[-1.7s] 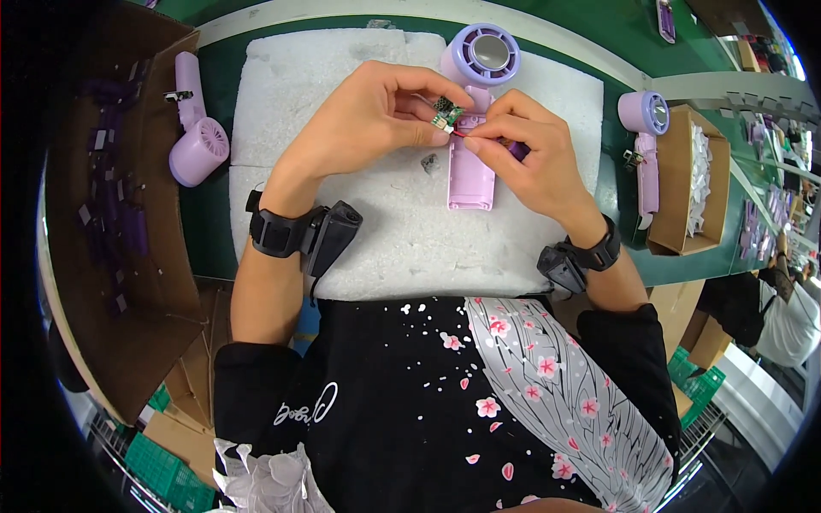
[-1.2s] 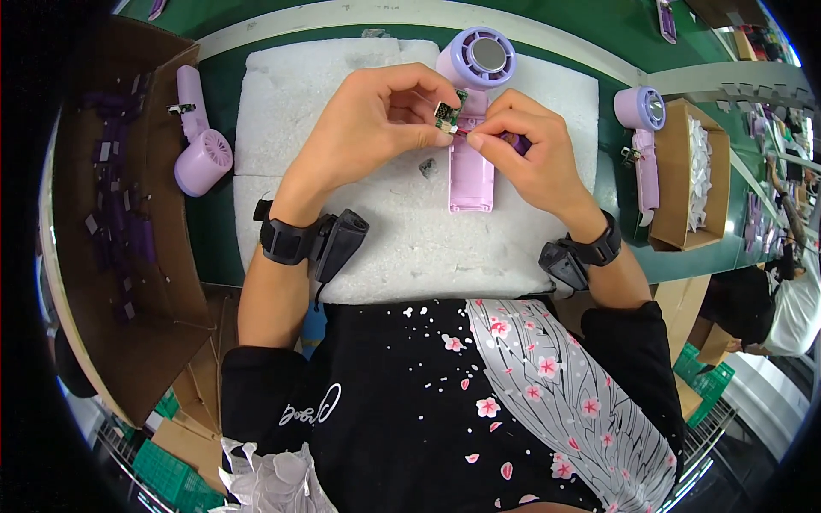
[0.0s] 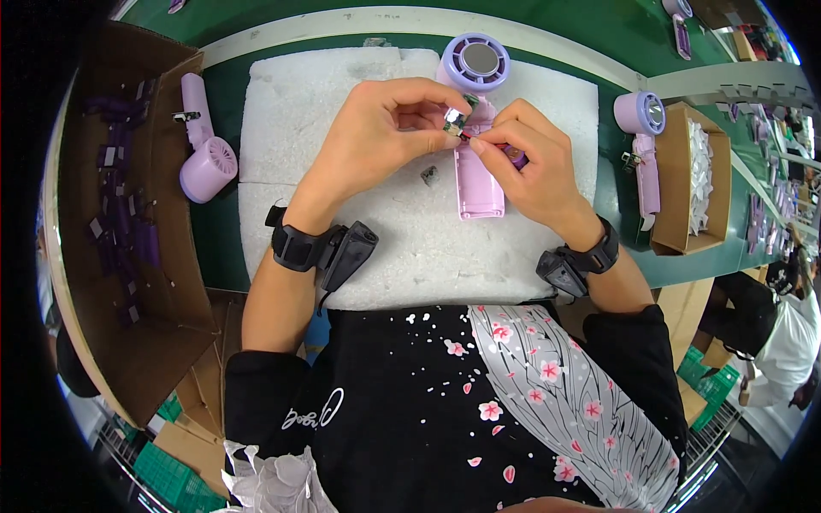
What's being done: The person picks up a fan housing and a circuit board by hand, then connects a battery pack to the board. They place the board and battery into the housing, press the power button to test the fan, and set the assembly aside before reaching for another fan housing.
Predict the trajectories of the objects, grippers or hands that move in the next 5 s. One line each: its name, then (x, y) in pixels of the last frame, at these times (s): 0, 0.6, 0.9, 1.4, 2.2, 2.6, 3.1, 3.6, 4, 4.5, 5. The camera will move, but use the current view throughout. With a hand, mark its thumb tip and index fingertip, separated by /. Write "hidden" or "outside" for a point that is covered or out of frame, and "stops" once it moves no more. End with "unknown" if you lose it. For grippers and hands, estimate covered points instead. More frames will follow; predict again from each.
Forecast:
lilac handheld fan housing: (477, 126) (477, 126) (477, 126) (477, 126) (477, 126) (474, 127) (455, 109) stops
small green circuit board: (458, 118) (477, 124) (482, 123) (479, 129) (486, 135) (475, 135) (454, 115) (451, 122) (445, 119) (450, 109) (430, 101)
purple battery pack: (516, 158) (518, 150) (522, 147) (529, 148) (528, 152) (529, 166) (507, 140) (498, 145) (488, 140) (493, 131) (487, 130)
white adhesive backing paper: hidden hidden hidden hidden hidden hidden (518, 134) (528, 138) (515, 138) (521, 140) (569, 66)
left hand: (447, 143)/(461, 115) (444, 137)/(465, 102) (444, 136)/(461, 116) (449, 142)/(462, 120) (454, 135)/(476, 123) (445, 149)/(480, 128) (433, 131)/(453, 106) (433, 136)/(453, 113) (429, 133)/(448, 109) (434, 125)/(451, 101) (413, 117)/(430, 94)
right hand: (478, 146)/(485, 145) (475, 139)/(484, 104) (475, 140)/(484, 106) (485, 140)/(490, 115) (491, 137)/(497, 115) (511, 184)/(496, 125) (532, 150)/(532, 132) (513, 165)/(520, 161) (508, 157)/(510, 148) (511, 154)/(514, 145) (558, 83)/(564, 72)

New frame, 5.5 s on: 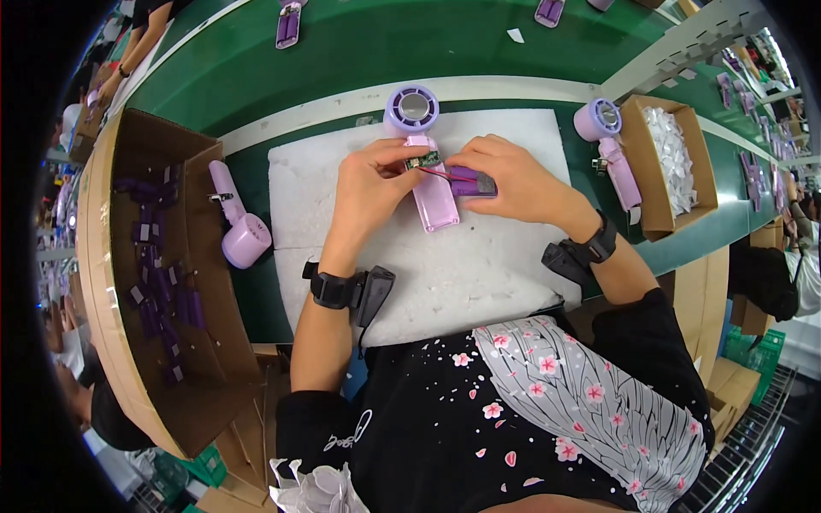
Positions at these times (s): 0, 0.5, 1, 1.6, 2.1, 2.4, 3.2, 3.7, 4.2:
lilac handheld fan housing: (425, 159) (425, 159) (431, 156) (430, 158) (430, 156) (437, 162) (522, 17) stops
small green circuit board: (422, 160) (428, 167) (439, 162) (442, 164) (436, 162) (448, 163) hidden hidden hidden
purple battery pack: (472, 182) (487, 195) (464, 209) (451, 203) (449, 200) (464, 201) (518, 23) stops
lilac handheld fan housing: (237, 215) (237, 215) (237, 215) (237, 215) (237, 215) (237, 215) (232, 180) (351, 145) (501, 161)
small green circuit board: (219, 198) (219, 198) (219, 198) (219, 198) (219, 198) (219, 198) hidden hidden (478, 184)
left hand: (416, 174)/(421, 149) (426, 179)/(427, 154) (427, 175)/(434, 151) (424, 174)/(437, 155) (434, 185)/(437, 154) (441, 186)/(445, 150) (272, 171)/(239, 159) (348, 158)/(351, 137) (256, 147)/(241, 129)
right hand: (465, 200)/(452, 164) (508, 226)/(450, 156) (481, 241)/(446, 170) (468, 235)/(454, 192) (457, 232)/(445, 175) (468, 233)/(448, 173) (482, 145)/(476, 108) (489, 152)/(470, 142) (490, 166)/(501, 108)

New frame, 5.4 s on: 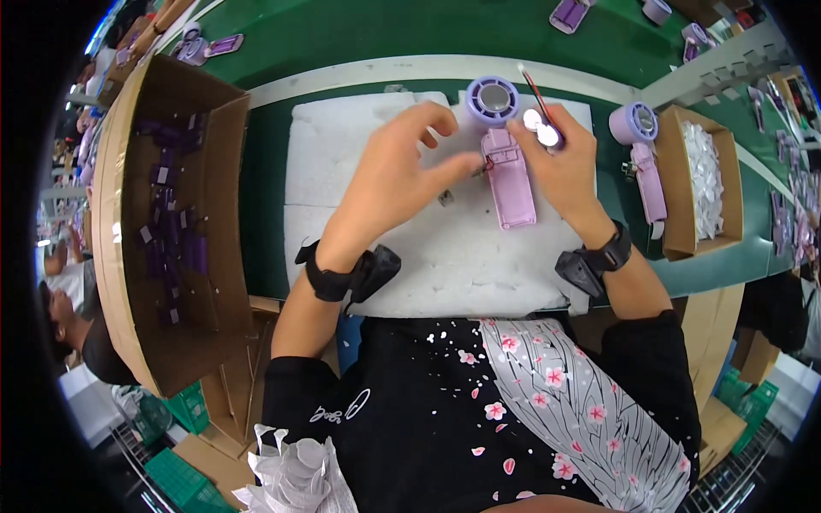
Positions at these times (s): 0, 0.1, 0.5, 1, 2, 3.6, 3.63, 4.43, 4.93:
small green circuit board: (480, 167) (475, 165) (462, 168) (469, 167) (477, 159) (466, 164) (466, 163) (473, 159) (489, 160)
purple battery pack: (544, 131) (533, 131) (515, 178) (508, 196) (509, 191) (537, 194) (537, 194) (537, 195) (534, 189)
left hand: (470, 155)/(455, 129) (499, 178)/(489, 146) (466, 189)/(464, 168) (472, 181)/(482, 163) (463, 185)/(480, 174) (466, 187)/(484, 150) (466, 186)/(483, 149) (462, 185)/(470, 152) (463, 183)/(486, 149)
right hand: (501, 144)/(517, 126) (502, 133)/(520, 122) (501, 174)/(512, 150) (496, 184)/(504, 167) (489, 183)/(497, 167) (501, 188)/(497, 179) (501, 188)/(497, 179) (500, 189)/(497, 181) (497, 179)/(494, 153)

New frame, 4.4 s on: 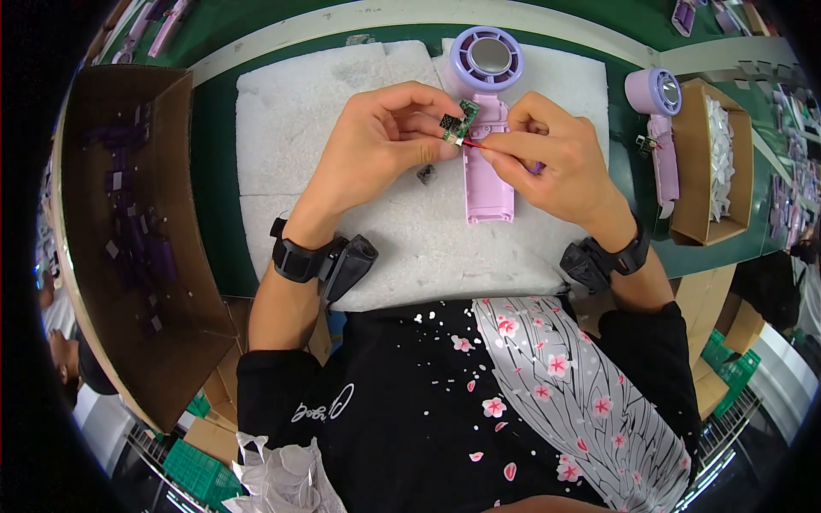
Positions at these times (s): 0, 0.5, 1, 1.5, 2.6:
small green circuit board: (459, 122) (479, 126) (493, 122) (492, 120) (493, 137)
purple battery pack: (535, 164) (533, 159) (536, 148) (546, 142) (545, 161)
left hand: (447, 153)/(456, 114) (448, 150)/(475, 110) (458, 142)/(474, 114) (477, 144)/(482, 107) (477, 154)/(488, 119)
right hand: (492, 156)/(488, 148) (488, 146)/(486, 117) (491, 138)/(493, 100) (496, 130)/(500, 101) (507, 144)/(507, 126)

